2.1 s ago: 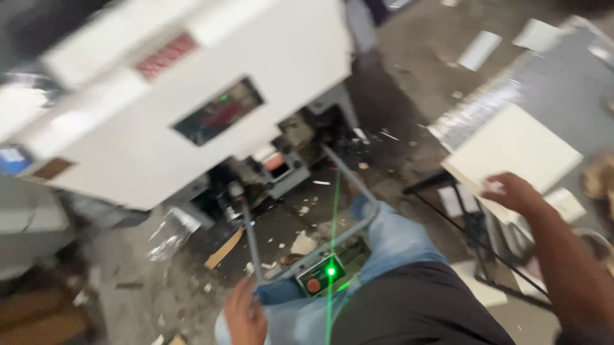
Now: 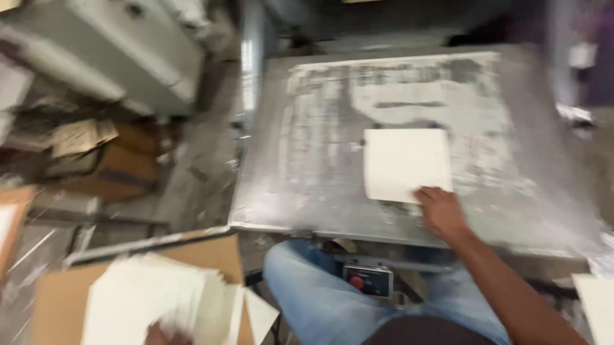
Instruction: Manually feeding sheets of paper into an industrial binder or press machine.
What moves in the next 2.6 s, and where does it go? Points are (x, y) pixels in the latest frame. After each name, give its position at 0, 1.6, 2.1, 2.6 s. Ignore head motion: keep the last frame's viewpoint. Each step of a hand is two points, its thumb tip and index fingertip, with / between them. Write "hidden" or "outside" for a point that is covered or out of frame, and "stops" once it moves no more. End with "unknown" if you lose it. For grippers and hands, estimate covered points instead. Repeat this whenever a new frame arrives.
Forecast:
cream paper sheet: (597, 309) (597, 309) outside outside
right hand: (425, 204)/(417, 193) (466, 220)/(472, 210) outside outside

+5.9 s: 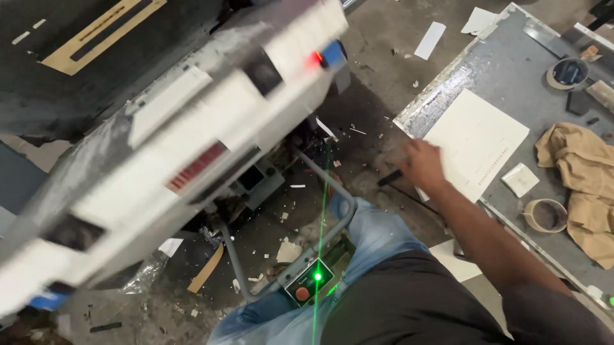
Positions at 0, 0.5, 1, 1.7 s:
cream paper sheet: (474, 142) (468, 141) (471, 146) (472, 116)
right hand: (395, 164)/(401, 144) (444, 182)/(448, 163) (447, 188)/(450, 168) (482, 146)/(486, 148)

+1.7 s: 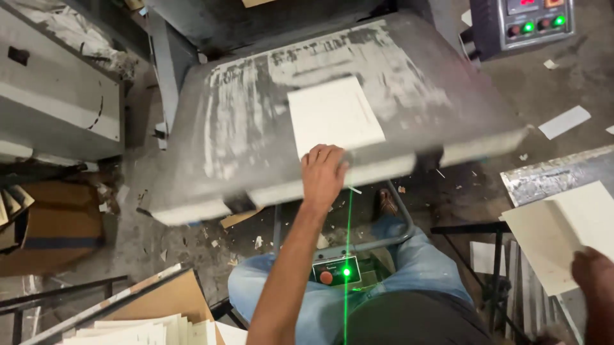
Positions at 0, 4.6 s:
cream paper sheet: (590, 220) (333, 96)
left hand: (344, 168)/(341, 154) (342, 152)/(342, 142)
right hand: (580, 255)/(583, 260) (601, 205)/(601, 205)

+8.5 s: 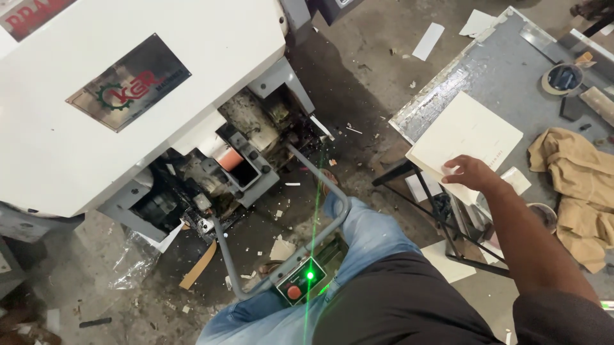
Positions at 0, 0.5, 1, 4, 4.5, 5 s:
cream paper sheet: (464, 142) (477, 135) (456, 90) hidden hidden hidden
right hand: (443, 180)/(447, 165) (464, 174)/(464, 162) (469, 118)/(474, 118) (390, 165)/(398, 149) (445, 175)/(447, 159) (445, 177)/(447, 158)

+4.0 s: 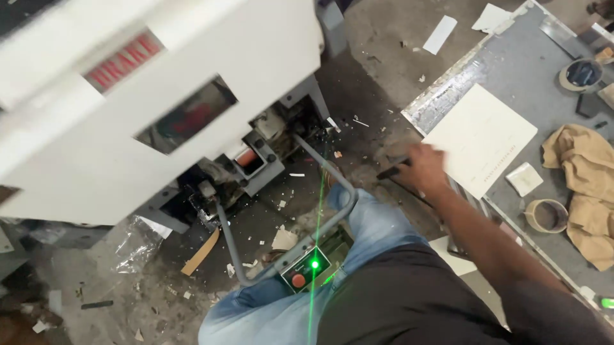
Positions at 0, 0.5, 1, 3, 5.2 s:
cream paper sheet: (480, 139) (470, 134) (468, 134) (251, 164) hidden
cream paper sheet: hidden hidden hidden (447, 149) (474, 134)
right hand: (394, 165)/(402, 149) (448, 176)/(451, 160) (448, 178)/(451, 159) (293, 184)/(274, 174) (446, 172)/(450, 156)

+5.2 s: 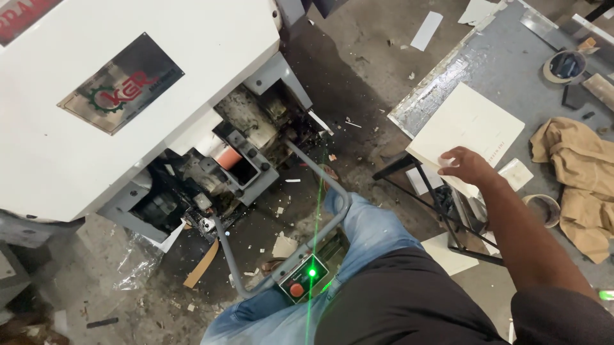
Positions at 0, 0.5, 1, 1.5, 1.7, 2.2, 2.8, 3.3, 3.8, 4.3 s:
cream paper sheet: hidden hidden (177, 177) (208, 245) (169, 305) outside stops
cream paper sheet: (465, 134) (477, 131) (389, 139) (270, 150) (256, 173) (248, 174) (226, 188) (261, 193) (278, 185) (268, 179)
right hand: (438, 173)/(442, 157) (456, 171)/(460, 158) unknown

